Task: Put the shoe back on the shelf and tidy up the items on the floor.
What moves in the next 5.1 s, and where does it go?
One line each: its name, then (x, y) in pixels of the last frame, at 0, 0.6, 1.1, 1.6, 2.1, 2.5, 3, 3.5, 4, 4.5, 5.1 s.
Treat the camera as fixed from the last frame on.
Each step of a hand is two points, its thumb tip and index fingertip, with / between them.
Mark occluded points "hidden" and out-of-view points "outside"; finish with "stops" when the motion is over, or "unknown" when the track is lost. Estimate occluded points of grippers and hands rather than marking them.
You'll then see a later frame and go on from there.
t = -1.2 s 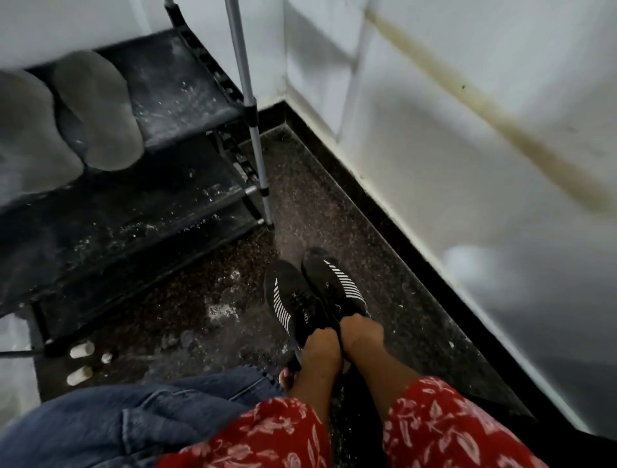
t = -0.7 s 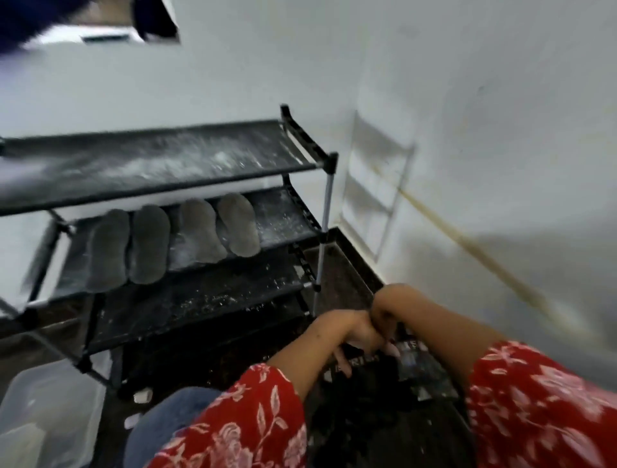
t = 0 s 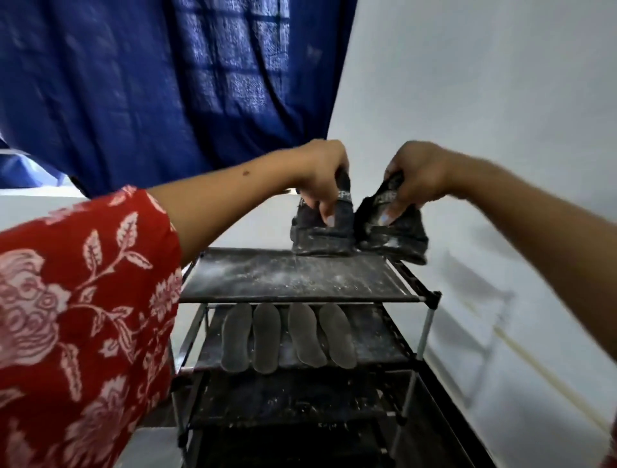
black sneaker with white stripes: (323, 227) (285, 261) (278, 276) (277, 257) (277, 257) hidden hidden hidden hidden hidden hidden
black sneaker with white stripes: (392, 227) (315, 255) (307, 271) (308, 268) hidden hidden hidden hidden hidden hidden hidden
left hand: (336, 228)/(339, 198) (288, 249)/(297, 242) (279, 260)/(286, 250) (236, 264)/(238, 263) (177, 461)/(181, 463) outside outside outside outside outside outside
right hand: (382, 229)/(384, 207) (318, 255)/(316, 245) (312, 264)/(313, 253) (258, 273)/(268, 266) (203, 448)/(202, 451) outside outside outside outside outside outside

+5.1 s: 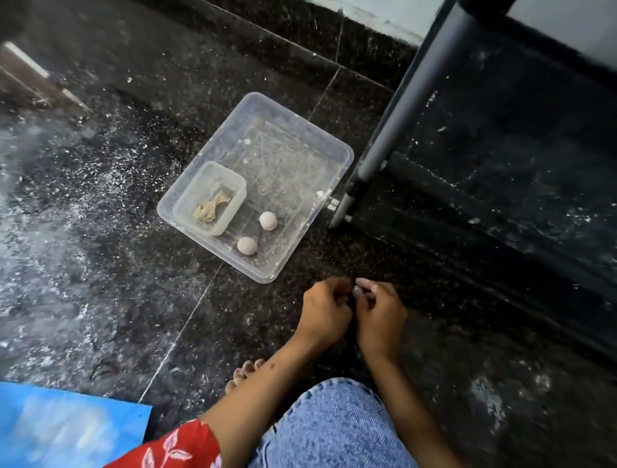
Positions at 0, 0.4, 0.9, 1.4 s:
tiny white piece: (357, 290) (314, 264) (272, 244) hidden
left hand: (343, 295)/(351, 283) (295, 279)/(305, 258) (260, 253)/(265, 243) (261, 260)/(262, 242)
right hand: (359, 290)/(358, 280) (318, 267)/(313, 254) (277, 238)/(269, 237) (273, 231)/(268, 233)

